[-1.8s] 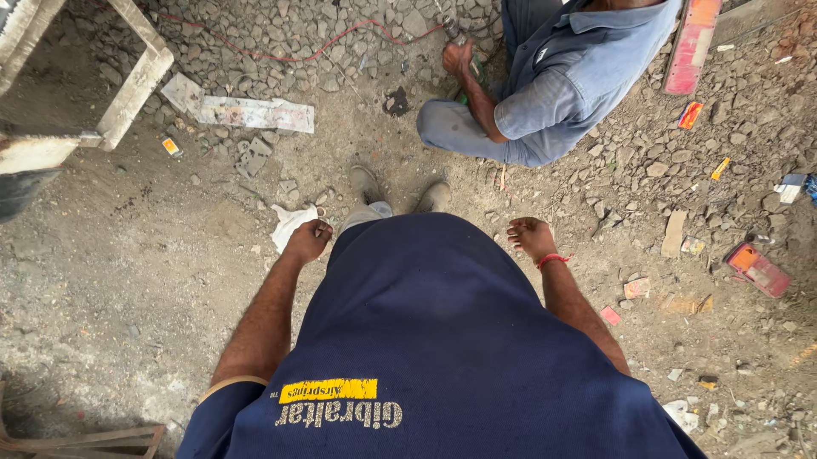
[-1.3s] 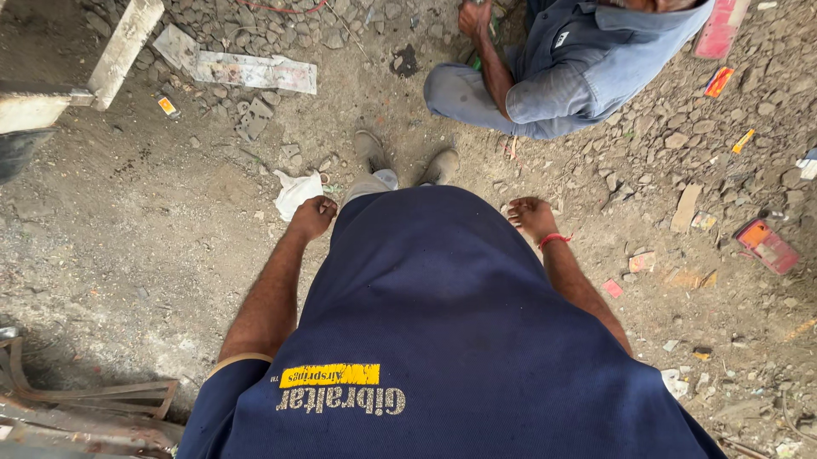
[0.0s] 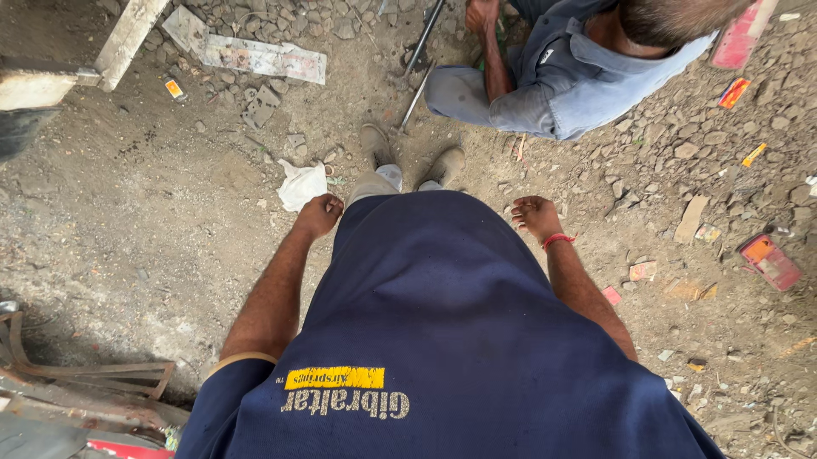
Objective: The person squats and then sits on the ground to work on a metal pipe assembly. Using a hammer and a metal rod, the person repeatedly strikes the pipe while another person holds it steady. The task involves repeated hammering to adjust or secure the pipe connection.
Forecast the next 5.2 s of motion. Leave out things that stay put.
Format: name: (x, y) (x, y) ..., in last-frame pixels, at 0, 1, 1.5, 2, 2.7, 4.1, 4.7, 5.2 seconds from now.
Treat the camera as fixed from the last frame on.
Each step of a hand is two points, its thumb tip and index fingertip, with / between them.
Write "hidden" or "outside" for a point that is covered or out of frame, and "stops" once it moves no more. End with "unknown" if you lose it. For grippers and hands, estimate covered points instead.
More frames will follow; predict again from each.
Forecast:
left hand: (344, 205)/(342, 202) (347, 192)/(341, 188) (347, 193)/(342, 190) (347, 192)/(343, 190) (338, 188)/(337, 189) (289, 113)/(290, 112) (284, 159)/(284, 164) (264, 196)/(260, 203)
right hand: (518, 202)/(512, 200) (519, 199)/(514, 196) (518, 196)/(512, 193) (515, 197)/(509, 193) (485, 173)/(477, 167) (378, 200)/(381, 204) (311, 168)/(319, 171) (310, 210)/(310, 218)

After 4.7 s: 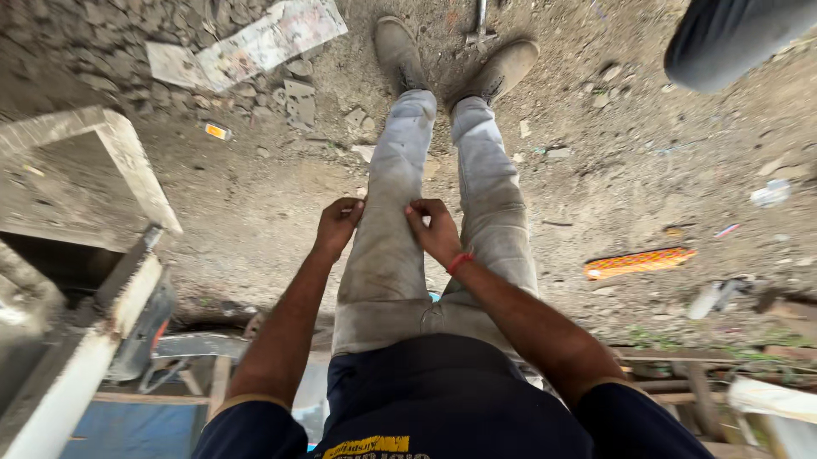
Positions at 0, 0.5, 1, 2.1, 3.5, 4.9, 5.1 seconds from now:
left hand: (367, 197)/(369, 198) (370, 241)/(371, 246) (509, 204)/(500, 199) (483, 216)/(474, 211) (461, 255)/(474, 246) outside outside
right hand: (404, 206)/(413, 197) (426, 244)/(429, 247) (450, 274)/(445, 264) (520, 224)/(515, 224) (512, 253)/(507, 260) (546, 30)/outside (549, 23)/outside

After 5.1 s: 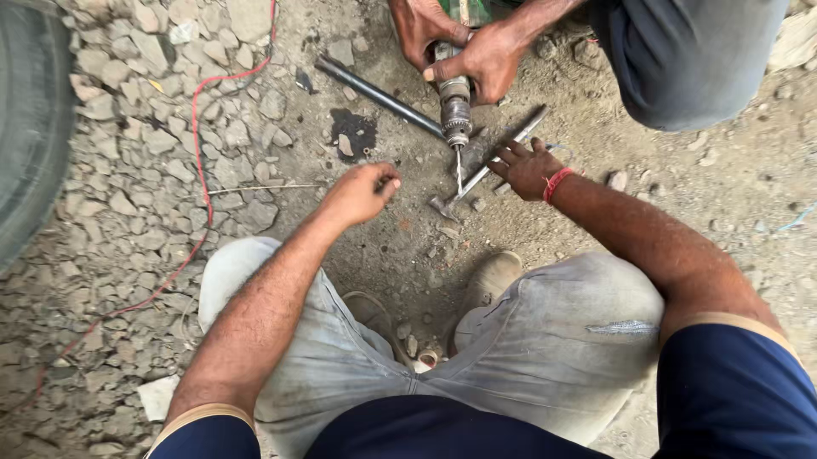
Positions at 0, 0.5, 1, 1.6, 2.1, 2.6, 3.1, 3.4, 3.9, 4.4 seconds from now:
small steel-handled hammer: (486, 168) (490, 183) (490, 197) (563, 236) (594, 248) (599, 232) (593, 231) (588, 233) (588, 236) (590, 256)
short metal rod (chisel): (506, 181) (506, 181) (506, 181) (506, 181) (506, 181) (506, 181) (506, 181) (542, 173) (531, 166) (519, 159)
left hand: (399, 187)/(398, 183) (396, 196)/(392, 193) (390, 204)/(388, 200) (420, 186)/(418, 182) (443, 183)/(440, 179) (436, 179)/(436, 169) (455, 177)/(454, 174) (537, 185)/(532, 188) (528, 178)/(533, 180) (529, 190)/(549, 187)
right hand: (510, 181)/(480, 160) (504, 182)/(489, 169) (510, 200)/(502, 189) (567, 278)/(568, 272) (619, 297)/(617, 284) (626, 254)/(630, 248) (622, 252)/(621, 252) (613, 253)/(614, 257) (613, 261)/(614, 258) (612, 308)/(618, 301)

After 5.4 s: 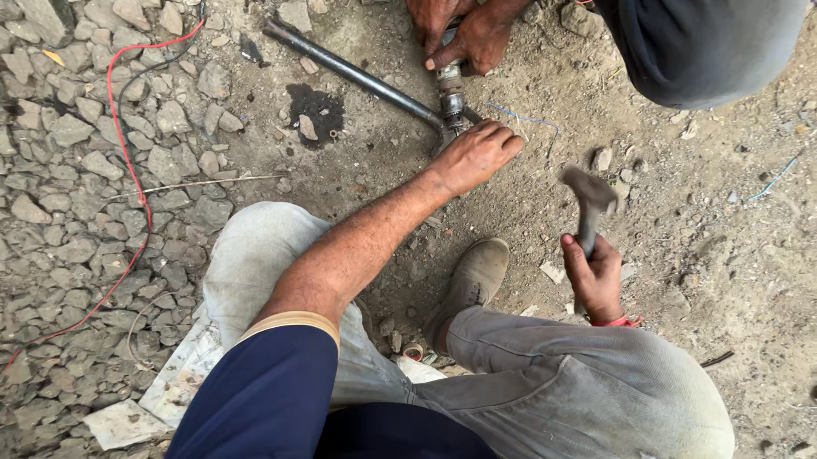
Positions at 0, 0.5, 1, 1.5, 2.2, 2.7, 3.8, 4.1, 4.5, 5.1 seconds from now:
small steel-handled hammer: (588, 221) (553, 187) (555, 180) (587, 200) (527, 174) (557, 156) (607, 189) (596, 188) (569, 201) (638, 223)
short metal rod (chisel): (481, 124) (503, 130) (490, 143) (496, 152) (491, 140) (487, 131) (504, 154) (505, 154) (508, 148) (504, 139)
left hand: (503, 151)/(516, 138) (483, 134)/(504, 122) (487, 148)/(491, 144) (489, 153)/(500, 143) (466, 135)/(489, 122) (469, 131)/(492, 117) (491, 145)/(503, 140) (492, 144)/(501, 137) (498, 140)/(506, 132) (487, 133)/(502, 122)
right hand: (567, 240)/(568, 255) (543, 206)/(544, 214) (548, 214)/(551, 216) (562, 222)/(563, 240) (545, 201)/(557, 197) (563, 192)/(578, 185) (581, 203)/(590, 218) (573, 201)/(583, 215) (561, 210)/(575, 221) (587, 222)/(586, 224)

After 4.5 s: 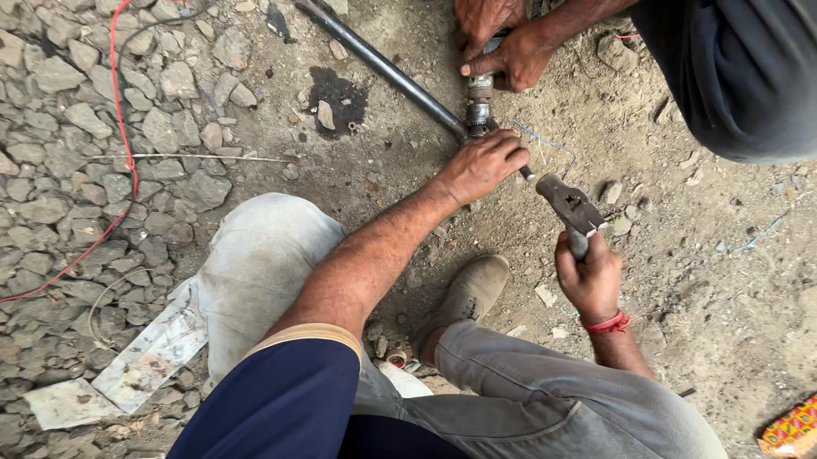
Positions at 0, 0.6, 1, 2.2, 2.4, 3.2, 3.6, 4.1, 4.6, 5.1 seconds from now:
small steel-handled hammer: (576, 229) (645, 263) (578, 217) (576, 231) (567, 227) (562, 198) (614, 220) (602, 223) (686, 300) (603, 214)
short metal rod (chisel): (522, 167) (520, 158) (505, 165) (523, 172) (519, 162) (522, 164) (523, 165) (530, 162) (526, 152) (523, 162)
left hand: (511, 157)/(522, 151) (502, 148)/(520, 140) (496, 162)/(510, 152) (511, 165)/(520, 158) (509, 155)/(523, 148) (493, 149)/(521, 140) (508, 159)/(522, 150) (512, 156)/(526, 144) (508, 149)/(523, 137) (509, 155)/(526, 147)
right hand: (567, 237)/(579, 250) (595, 255)/(593, 256) (563, 239)/(576, 235) (561, 248)/(575, 264) (557, 252)/(573, 265) (560, 224)/(569, 226) (582, 235)/(587, 252) (575, 237)/(581, 252) (610, 247)/(592, 260) (577, 234)/(578, 245)

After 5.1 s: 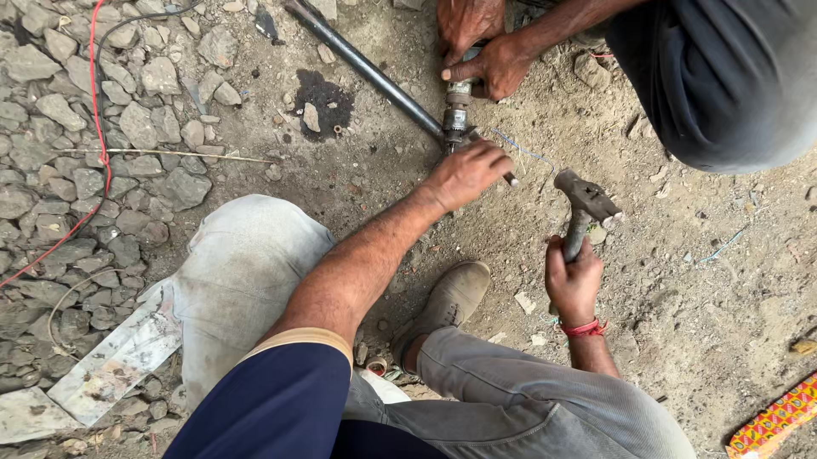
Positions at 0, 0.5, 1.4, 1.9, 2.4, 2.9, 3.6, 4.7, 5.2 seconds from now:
small steel-handled hammer: (580, 223) (563, 225) (551, 231) (574, 211) (553, 208) (576, 211) (562, 223) (499, 186) (524, 182)
short metal rod (chisel): (504, 172) (502, 174) (503, 167) (502, 154) (500, 160) (507, 169) (498, 171) hidden hidden
left hand: (491, 165)/(508, 157) (487, 168)/(499, 160) (489, 159)/(503, 153) (479, 150)/(502, 138) (485, 157)/(505, 147) (488, 164)/(510, 155) (485, 165)/(501, 155) (454, 145)/(470, 130) (464, 144)/(486, 131)
right hand: (556, 242)/(557, 253) (538, 243)/(542, 255) (535, 246)/(542, 256) (560, 229)/(570, 247) (542, 240)/(552, 238) (548, 232)/(556, 247) (540, 239)/(552, 257) (497, 214)/(514, 216) (530, 219)/(539, 221)

